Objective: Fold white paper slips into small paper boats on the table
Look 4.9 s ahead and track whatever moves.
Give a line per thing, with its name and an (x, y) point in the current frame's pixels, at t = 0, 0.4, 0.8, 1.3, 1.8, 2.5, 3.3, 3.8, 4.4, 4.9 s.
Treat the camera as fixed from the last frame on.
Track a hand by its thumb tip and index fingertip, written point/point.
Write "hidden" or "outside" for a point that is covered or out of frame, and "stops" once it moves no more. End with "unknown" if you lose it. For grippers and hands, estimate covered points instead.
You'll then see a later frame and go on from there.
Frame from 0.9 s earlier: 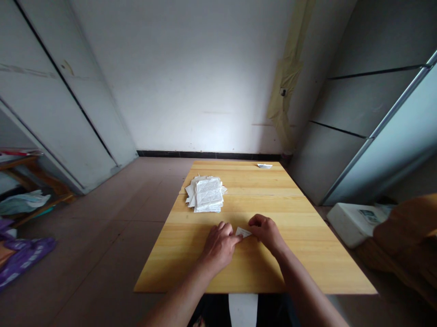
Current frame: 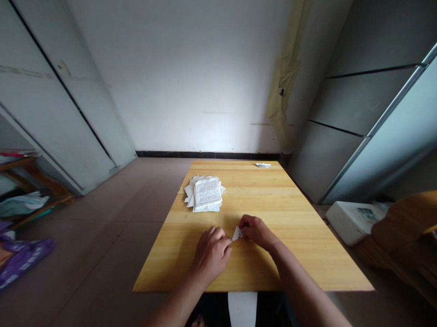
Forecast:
folded white paper boat: (238, 233) (239, 233) (240, 231) (240, 219) (240, 200) (244, 199) (241, 192) stops
left hand: (228, 245)/(232, 244) (237, 237)/(237, 233) (232, 235)/(239, 230) (232, 224)/(238, 213) (237, 204)/(236, 207) (242, 202)/(239, 206) (240, 193)/(240, 195) (240, 195)/(240, 190) stops
right hand: (247, 231)/(240, 230) (249, 232)/(244, 227) (247, 233)/(241, 227) (244, 227)/(240, 220) (241, 203)/(244, 203) (245, 201)/(248, 206) (246, 194)/(244, 196) (242, 198)/(238, 195) stops

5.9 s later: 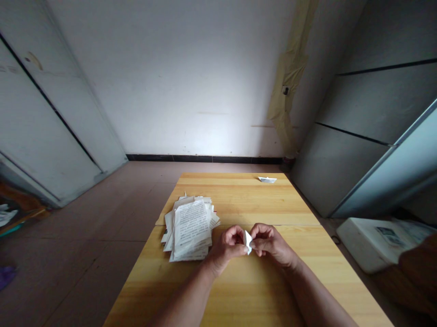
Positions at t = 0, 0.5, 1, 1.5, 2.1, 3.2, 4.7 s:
folded white paper boat: (249, 242) (249, 238) (247, 237) (245, 238) (245, 234) (244, 236) (241, 234)
left hand: (249, 250)/(245, 242) (246, 252)/(249, 247) (245, 241)/(246, 244) (246, 240)/(244, 242) (242, 240)/(242, 243) (242, 232)/(243, 238) (242, 234)/(239, 238)
right hand: (252, 245)/(253, 242) (254, 241)/(254, 233) (252, 240)/(250, 230) (249, 244)/(247, 231) (249, 239)/(250, 225) (245, 237)/(248, 238) (246, 236)/(250, 239)

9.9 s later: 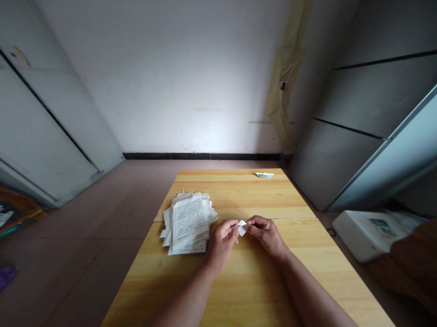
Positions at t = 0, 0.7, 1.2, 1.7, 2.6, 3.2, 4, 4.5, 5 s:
left hand: (241, 227)/(241, 227) (240, 226)/(241, 231) (238, 224)/(238, 226) (229, 218)/(230, 221) (233, 221)/(226, 216) (238, 225)/(234, 222) (239, 226)/(236, 224) (241, 225)/(237, 232) (236, 222)/(237, 234)
right hand: (245, 226)/(246, 229) (244, 227)/(246, 230) (245, 223)/(248, 227) (250, 219)/(254, 222) (252, 216)/(255, 219) (251, 220)/(252, 222) (243, 227)/(247, 224) (242, 229)/(244, 229) (244, 228)/(242, 232)

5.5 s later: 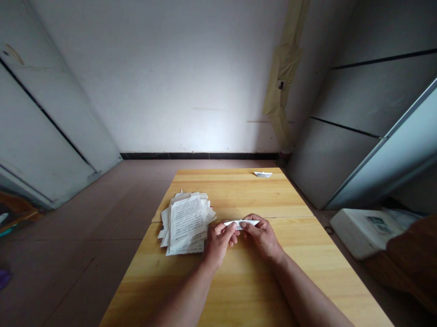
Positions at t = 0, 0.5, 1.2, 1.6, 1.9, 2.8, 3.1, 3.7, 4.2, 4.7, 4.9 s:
folded white paper boat: (240, 224) (240, 224) (239, 221) (238, 221) (238, 221) (266, 182) (262, 178) stops
left hand: (237, 223)/(239, 231) (234, 221)/(236, 230) (232, 220)/(233, 215) (231, 219)/(232, 224) (231, 218)/(232, 219) (233, 220)/(233, 215) (233, 221)/(234, 217) (235, 223)/(235, 217) (235, 223)/(235, 218) (247, 243)/(255, 246) (245, 246)/(249, 229)
right hand: (243, 223)/(244, 227) (245, 222)/(246, 227) (246, 222)/(249, 224) (247, 222)/(249, 217) (245, 225)/(246, 212) (271, 185)/(269, 182) (266, 181)/(267, 176) (262, 187)/(263, 182) (258, 185)/(261, 179) (216, 210)/(210, 207) (201, 233)/(197, 218)

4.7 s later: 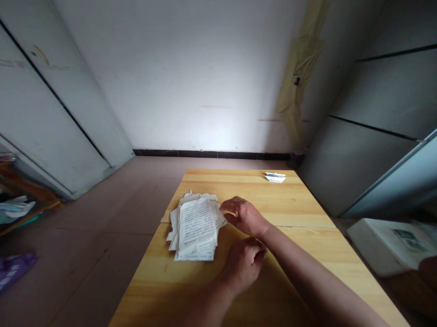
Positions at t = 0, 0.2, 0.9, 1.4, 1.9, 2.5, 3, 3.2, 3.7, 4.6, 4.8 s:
white printed paper slip: (198, 221) (198, 221) (195, 223) (195, 223) (246, 218) (251, 227) (255, 230) stops
left hand: (260, 253)/(268, 256) (256, 255)/(261, 236) (255, 253)/(259, 235) (256, 253)/(261, 240) (242, 233)/(247, 232) (249, 245)/(255, 245) (247, 237)/(250, 236) (247, 235)/(244, 214) (243, 235)/(251, 222) (247, 239)/(251, 232) (248, 239)/(251, 231)
right hand: (227, 214)/(220, 211) (211, 238)/(206, 221) (212, 231)/(217, 236) (213, 224)/(208, 227) (259, 230)/(256, 233) (270, 243)/(267, 244) (270, 236)/(269, 235) (272, 234)/(269, 219) (272, 229)/(267, 225) stops

